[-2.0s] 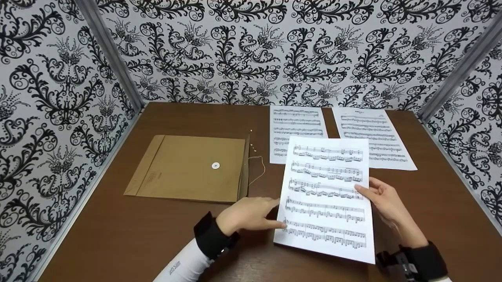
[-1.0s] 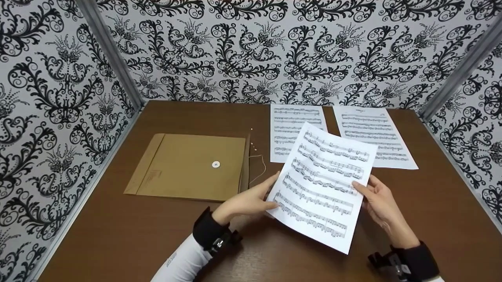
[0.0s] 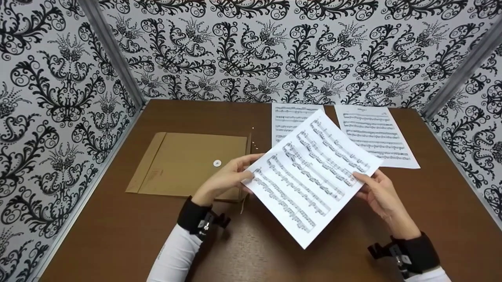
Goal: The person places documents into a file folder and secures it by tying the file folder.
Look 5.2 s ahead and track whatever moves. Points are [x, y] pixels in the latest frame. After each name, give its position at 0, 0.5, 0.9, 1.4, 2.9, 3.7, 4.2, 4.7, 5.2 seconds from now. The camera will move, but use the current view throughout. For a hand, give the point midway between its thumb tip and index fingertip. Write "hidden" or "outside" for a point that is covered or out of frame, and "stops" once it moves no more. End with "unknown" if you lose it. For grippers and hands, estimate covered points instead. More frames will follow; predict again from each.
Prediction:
sheet music page: [312, 175] [305, 178] [301, 184] [300, 182] [300, 168] [295, 178] [294, 181] [295, 175] [298, 163]
left hand: [262, 169] [254, 168] [253, 170] [255, 165] [264, 166] [258, 170] [258, 173] [256, 170] [246, 162]
right hand: [355, 171] [357, 169] [351, 175] [350, 176] [347, 175] [340, 176] [330, 179] [326, 175] [331, 165]

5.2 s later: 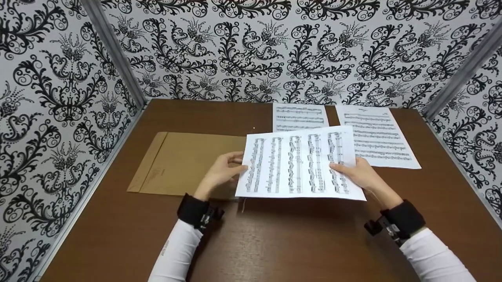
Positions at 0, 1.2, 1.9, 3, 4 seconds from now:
left hand: [247, 162] [255, 173] [252, 172] [241, 175] [240, 171]
right hand: [332, 165] [327, 157] [323, 158] [318, 163] [319, 162]

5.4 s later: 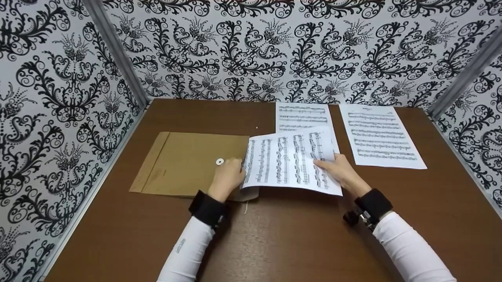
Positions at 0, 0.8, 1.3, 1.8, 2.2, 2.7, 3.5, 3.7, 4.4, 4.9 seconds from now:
sheet music page: [289, 160] [283, 159] [281, 159] [281, 161] [280, 163] [278, 167] [279, 166] [279, 166] [276, 165] [272, 168]
right hand: [315, 161] [308, 159] [306, 157] [308, 157] [304, 161] [297, 167] [299, 165] [300, 165] [297, 169] [283, 169]

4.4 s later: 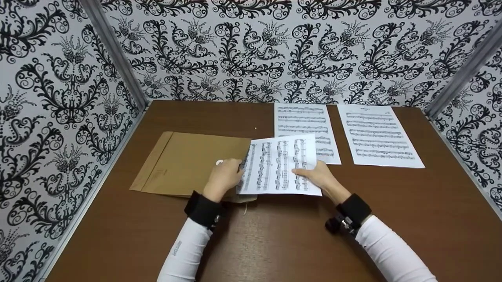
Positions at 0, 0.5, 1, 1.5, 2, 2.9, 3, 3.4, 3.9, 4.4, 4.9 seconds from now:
sheet music page: [275, 165] [271, 168] [267, 170] [267, 169] [267, 168] [264, 169] [262, 168] [259, 168] stops
right hand: [296, 169] [282, 170] [272, 167] [270, 167] [279, 163] [281, 167] [279, 166] [272, 166] stops

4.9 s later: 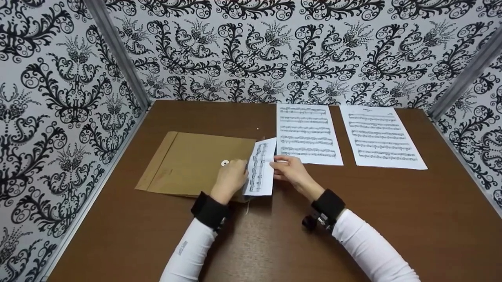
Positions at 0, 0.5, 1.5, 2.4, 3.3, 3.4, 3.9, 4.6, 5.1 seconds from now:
sheet music page: [260, 168] [259, 170] [261, 168] [255, 169] [250, 168] [250, 168] hidden hidden hidden
right hand: [272, 164] [269, 166] [272, 171] [259, 170] [250, 170] [250, 169] [250, 170] [251, 168] [261, 167]

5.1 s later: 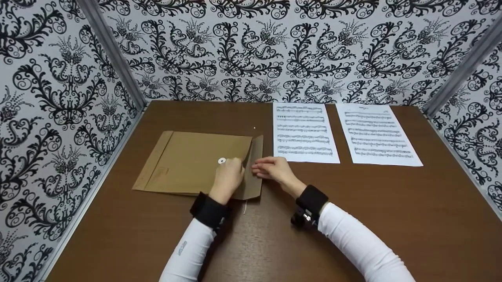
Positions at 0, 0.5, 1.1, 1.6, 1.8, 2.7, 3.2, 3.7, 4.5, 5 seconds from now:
sheet music page: [304, 131] [304, 131] [304, 131] [304, 131] [304, 131] [303, 131] [303, 135] [306, 142] [310, 156] [313, 167]
left hand: [242, 170] [240, 170] [244, 174] [265, 165] [276, 170] [287, 175] [287, 179] [289, 188] [293, 208] [297, 224]
right hand: [258, 166] [269, 164] [294, 163] [319, 162] [326, 162] unknown

